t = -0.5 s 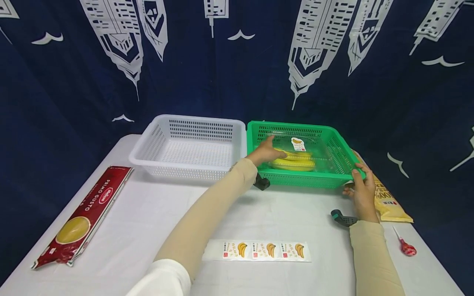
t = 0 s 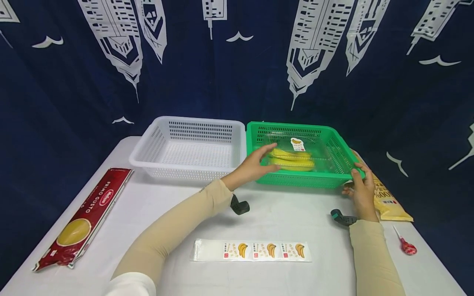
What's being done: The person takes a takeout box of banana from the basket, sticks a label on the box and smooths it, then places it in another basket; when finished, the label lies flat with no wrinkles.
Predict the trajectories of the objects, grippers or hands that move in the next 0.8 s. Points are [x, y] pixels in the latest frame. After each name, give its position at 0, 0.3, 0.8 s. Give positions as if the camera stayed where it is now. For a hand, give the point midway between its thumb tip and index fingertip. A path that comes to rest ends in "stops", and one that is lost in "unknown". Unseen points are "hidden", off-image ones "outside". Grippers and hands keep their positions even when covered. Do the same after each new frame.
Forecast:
left hand: [283, 155] [271, 175] [229, 194]

